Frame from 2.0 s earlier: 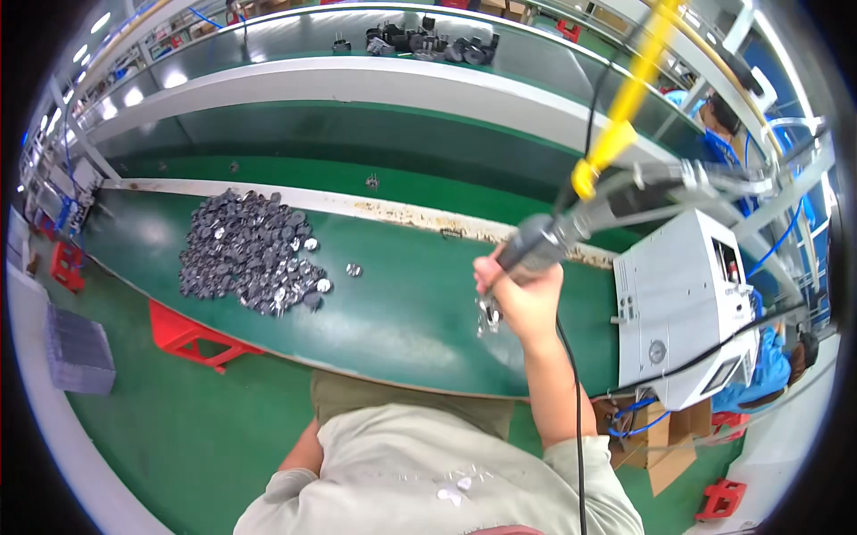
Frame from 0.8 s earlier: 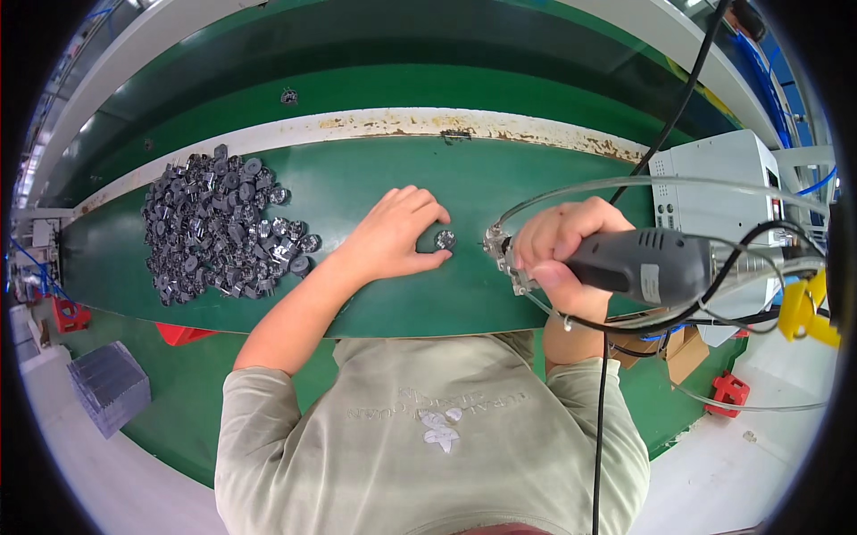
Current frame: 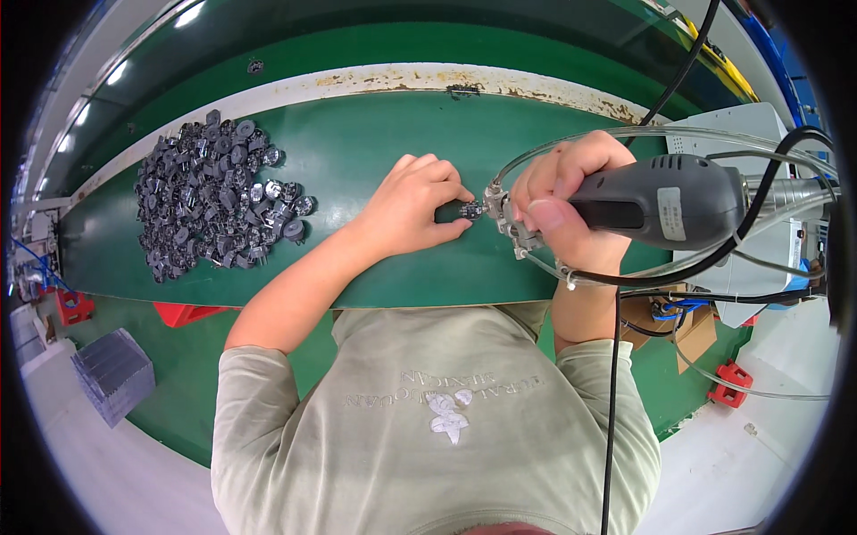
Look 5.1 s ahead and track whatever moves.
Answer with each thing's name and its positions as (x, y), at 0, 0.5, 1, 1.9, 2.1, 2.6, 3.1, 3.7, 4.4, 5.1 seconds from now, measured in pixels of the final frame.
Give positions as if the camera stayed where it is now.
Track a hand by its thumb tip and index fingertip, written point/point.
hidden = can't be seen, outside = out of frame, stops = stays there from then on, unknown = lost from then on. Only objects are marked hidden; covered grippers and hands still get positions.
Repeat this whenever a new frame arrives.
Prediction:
gray electric screwdriver: (653, 202) (660, 207) (645, 193) (657, 222) (653, 221) (627, 231) (702, 245) (673, 237) (601, 169) (671, 199)
small black two-pin plug: (470, 210) (470, 211) (471, 207) (471, 211) (470, 210) (469, 209) (455, 182) (453, 127) (286, 36) (286, 36)
left hand: (460, 224)/(463, 202) (460, 225)/(465, 203) (463, 222)/(466, 201) (456, 224)/(465, 202) (456, 224)/(465, 202) (458, 222)/(462, 205) (431, 180)/(434, 172) (454, 141)/(449, 123) (276, 146)/(274, 121) (458, 206)/(461, 196)
right hand: (519, 200)/(563, 186) (515, 208)/(567, 185) (504, 184)/(541, 189) (531, 228)/(564, 204) (518, 233)/(561, 208) (483, 229)/(519, 221) (570, 268)/(611, 216) (556, 250)/(603, 212) (505, 187)/(545, 176) (545, 207)/(586, 191)

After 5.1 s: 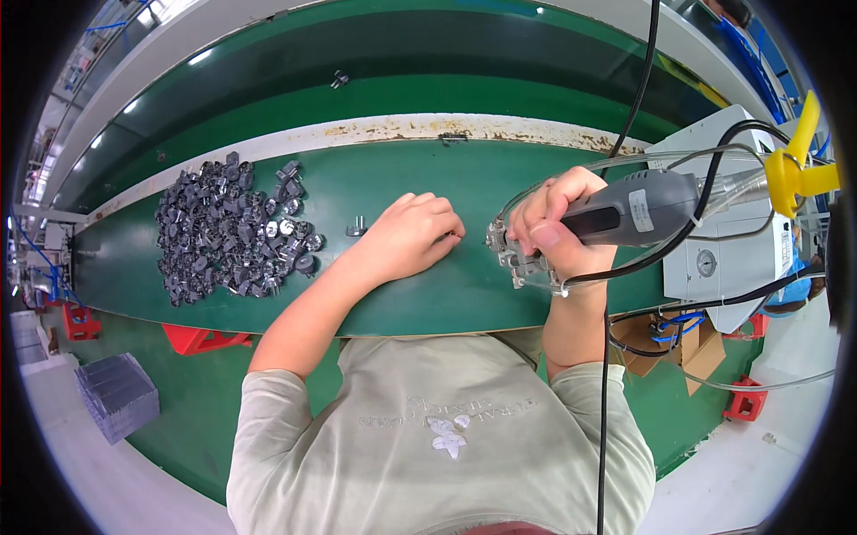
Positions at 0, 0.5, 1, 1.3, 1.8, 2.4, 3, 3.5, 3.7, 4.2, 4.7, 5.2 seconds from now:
gray electric screwdriver: (629, 210) (633, 218) (621, 216) (609, 213) (583, 229) (624, 225) (597, 228) (596, 235) (649, 235) (630, 226) (631, 214) (616, 214)
small black two-pin plug: hidden (474, 245) (468, 244) (467, 245) (467, 246) (462, 247) (454, 247) (445, 254) (415, 219) (251, 142) stops
small black two-pin plug: (356, 229) (356, 229) (356, 229) (356, 229) (356, 229) (356, 229) (356, 229) (356, 229) (356, 229) (356, 229) (455, 239) (467, 240)
left hand: (452, 242)/(455, 233) (462, 259)/(470, 229) (459, 259)/(461, 234) (460, 257)/(461, 236) (463, 257)/(465, 239) (460, 259)/(464, 237) (458, 258)/(463, 239) (459, 255)/(463, 240) (421, 217)/(421, 201) (370, 238)/(372, 204) (455, 269)/(464, 253) (462, 257)/(469, 231)
right hand: (516, 231)/(552, 214) (517, 240)/(555, 219) (505, 232)/(540, 212) (495, 229)/(529, 212) (475, 241)/(506, 228) (504, 247)/(537, 229) (480, 249)/(511, 234) (492, 255)/(517, 238) (532, 257)/(562, 217) (535, 235)/(557, 220) (522, 229)/(557, 209) (500, 232)/(535, 214)

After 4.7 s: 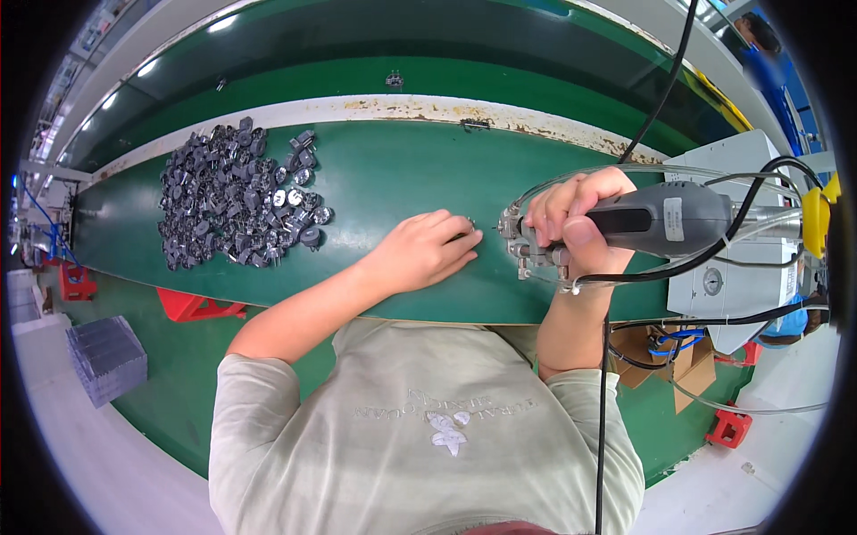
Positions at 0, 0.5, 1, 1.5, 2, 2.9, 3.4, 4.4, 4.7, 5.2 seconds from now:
gray electric screwdriver: (653, 219) (638, 217) (632, 214) (631, 215) (629, 218) (627, 219) (631, 214) (632, 229) (613, 237) (690, 269)
small black two-pin plug: (467, 226) (479, 229) (478, 230) (477, 231) (478, 231) (477, 232) (479, 231) (477, 232) (477, 234) (447, 207)
left hand: (463, 257)/(474, 242) (471, 245)/(481, 220) (467, 243)/(475, 224) (468, 244)/(475, 224) (470, 244)/(475, 226) (470, 245)/(473, 223) (472, 243)/(477, 224) (469, 243)/(477, 224) (468, 242)/(474, 228) (442, 215)/(448, 197)
right hand: (543, 221)/(580, 205) (519, 221)/(556, 207) (515, 215)/(550, 201) (527, 211)/(552, 203) (521, 213)/(550, 205) (506, 215)/(540, 204) (525, 218)/(552, 206) (507, 238)/(543, 223) (490, 229)/(520, 230) (598, 302)/(608, 245)

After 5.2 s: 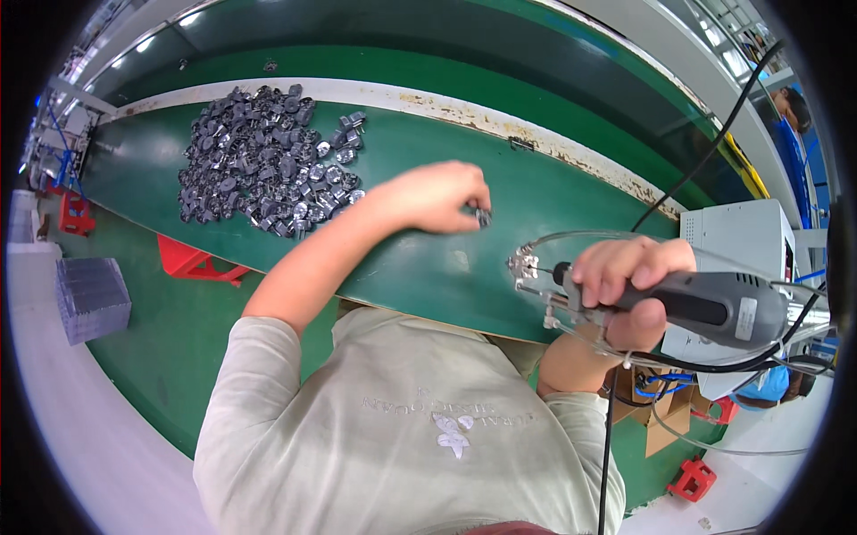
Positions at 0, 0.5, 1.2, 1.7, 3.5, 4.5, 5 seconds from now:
gray electric screwdriver: (710, 305) (673, 264) (681, 258) (685, 265) (692, 268) (676, 258) (669, 261)
small black two-pin plug: (482, 217) (233, 65) stops
left hand: (474, 223)/(483, 207) (397, 108)/(390, 79) (492, 236)/(504, 218) (494, 259)/(506, 232) (491, 256)/(503, 238) stops
right hand: (636, 321)/(644, 276) (578, 256)/(614, 240) (588, 240)/(618, 231) (591, 249)/(620, 237) (622, 242)/(634, 240) (576, 239)/(606, 234) (559, 240)/(594, 235)

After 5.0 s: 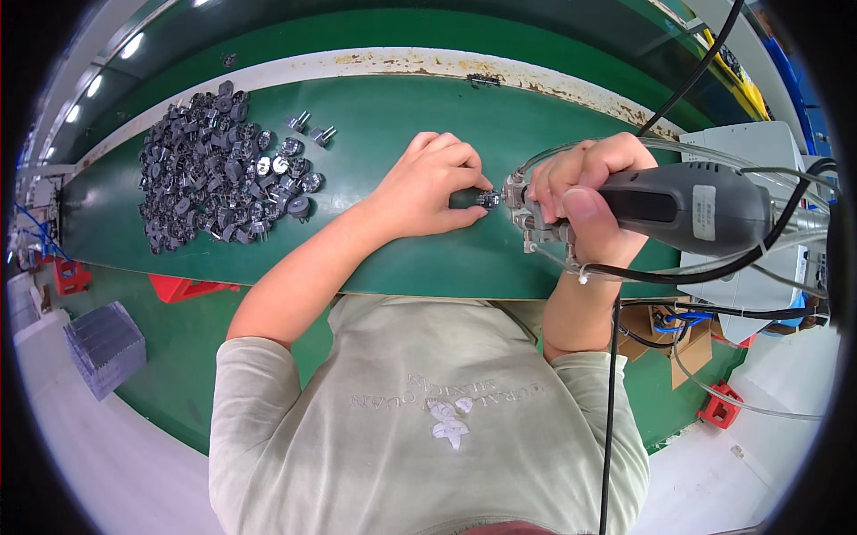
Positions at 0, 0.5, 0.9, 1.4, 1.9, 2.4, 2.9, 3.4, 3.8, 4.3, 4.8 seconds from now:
gray electric screwdriver: (683, 207) (675, 203) (657, 180) (702, 216) (664, 213) (676, 218) (656, 180) (688, 217) (695, 218) (681, 199) (665, 192)
small black two-pin plug: (489, 199) (481, 200) (445, 242) (464, 229) (463, 219) (474, 249) (442, 21) (192, 40) stops
small black two-pin plug: hidden hidden hidden hidden hidden hidden (452, 190) (483, 187) (494, 191) (491, 196) (487, 200)
left hand: (474, 213)/(478, 190) (474, 213)/(478, 190) (477, 210)/(484, 192) (474, 211)/(484, 192) (474, 212)/(482, 193) (474, 212)/(480, 194) (445, 35)/(432, 17) (460, 198)/(485, 177) (472, 207)/(501, 160) (470, 205)/(478, 183) (472, 207)/(480, 186)
right hand: (539, 192)/(583, 180) (528, 184)/(565, 177) (528, 185)/(568, 175) (570, 211)/(604, 194) (527, 210)/(564, 196) (572, 228)/(589, 200) (549, 190)/(586, 167) (562, 200)/(611, 192) (575, 204)/(616, 195) (557, 179)/(597, 174) (546, 172)/(580, 173)

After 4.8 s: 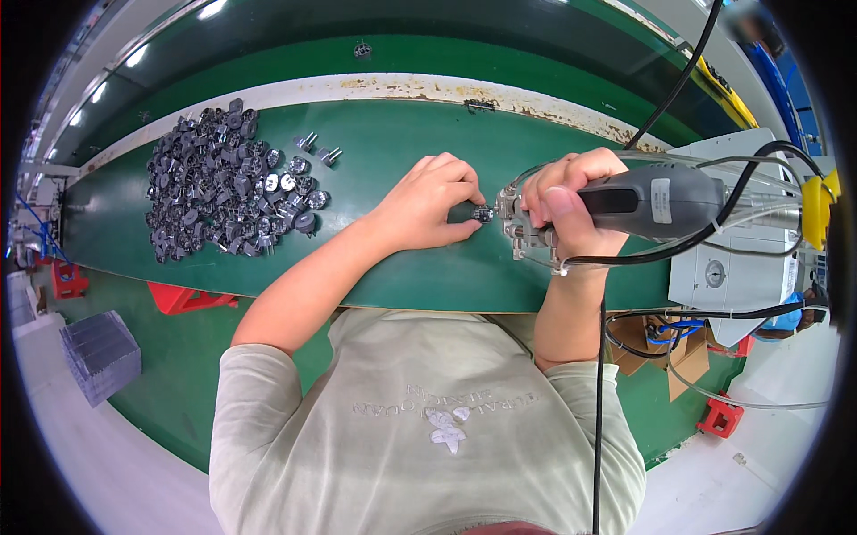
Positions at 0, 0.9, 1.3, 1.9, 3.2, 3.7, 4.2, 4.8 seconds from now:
gray electric screwdriver: (644, 201) (685, 210) (654, 208) (615, 212) (671, 212) (674, 209) (675, 212) (654, 206)
small black two-pin plug: (482, 214) (478, 217) (477, 216) (469, 222) (419, 43) stops
small black two-pin plug: (329, 156) (329, 156) (329, 156) (329, 156) hidden (471, 191) (482, 211) (482, 212)
left hand: (468, 225)/(476, 205) (469, 224)/(480, 205) (470, 224)/(479, 205) (472, 224)/(477, 209) (443, 189)/(451, 172) (462, 217)/(465, 185) (473, 227)/(479, 203) (468, 226)/(480, 204)
right hand: (535, 188)/(566, 188) (570, 201)/(603, 197) (534, 208)/(567, 195) (499, 210)/(532, 208) (563, 206)/(595, 191) (575, 203)/(603, 186) (565, 203)/(597, 188) (545, 201)/(576, 189)

